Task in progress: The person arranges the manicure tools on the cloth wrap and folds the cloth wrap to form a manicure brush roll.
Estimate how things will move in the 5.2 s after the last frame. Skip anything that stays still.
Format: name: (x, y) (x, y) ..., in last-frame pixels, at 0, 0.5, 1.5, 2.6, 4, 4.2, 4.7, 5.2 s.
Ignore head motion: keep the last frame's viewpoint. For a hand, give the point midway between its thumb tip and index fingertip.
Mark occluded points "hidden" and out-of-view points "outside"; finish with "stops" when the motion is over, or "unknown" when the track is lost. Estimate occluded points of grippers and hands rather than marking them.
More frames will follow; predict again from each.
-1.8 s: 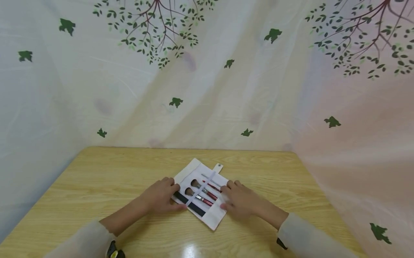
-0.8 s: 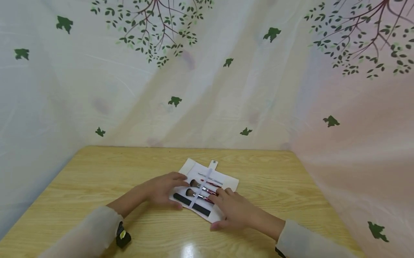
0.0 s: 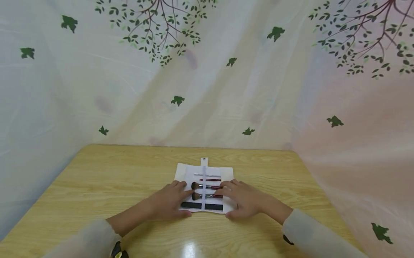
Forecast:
left hand: (194, 202) (195, 203) (188, 207) (176, 203) (178, 181) stops
right hand: (220, 203) (221, 201) (220, 206) (227, 200) (228, 183) stops

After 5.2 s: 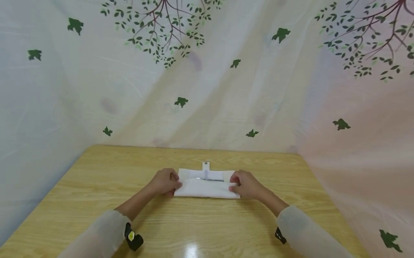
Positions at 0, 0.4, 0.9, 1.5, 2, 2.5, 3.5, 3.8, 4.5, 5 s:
white cloth brush wrap with tools: (206, 185) (207, 185) (207, 184) (207, 183) (206, 181) stops
left hand: (181, 183) (188, 186) (192, 193) (191, 190) (191, 182) (188, 171) (188, 170) (188, 171) (200, 174) (204, 177)
right hand: (231, 186) (228, 188) (227, 195) (228, 189) (227, 183) (227, 173) (227, 171) (226, 171) (227, 173) (221, 168)

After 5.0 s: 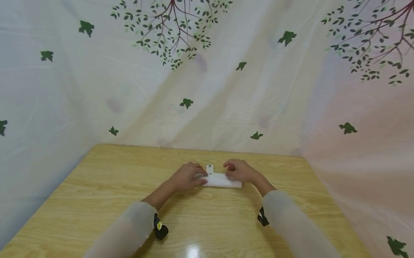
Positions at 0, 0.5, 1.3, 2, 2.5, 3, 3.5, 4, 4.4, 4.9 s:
right hand: (225, 170) (213, 165) (211, 164) (211, 170) (209, 169) (210, 171) stops

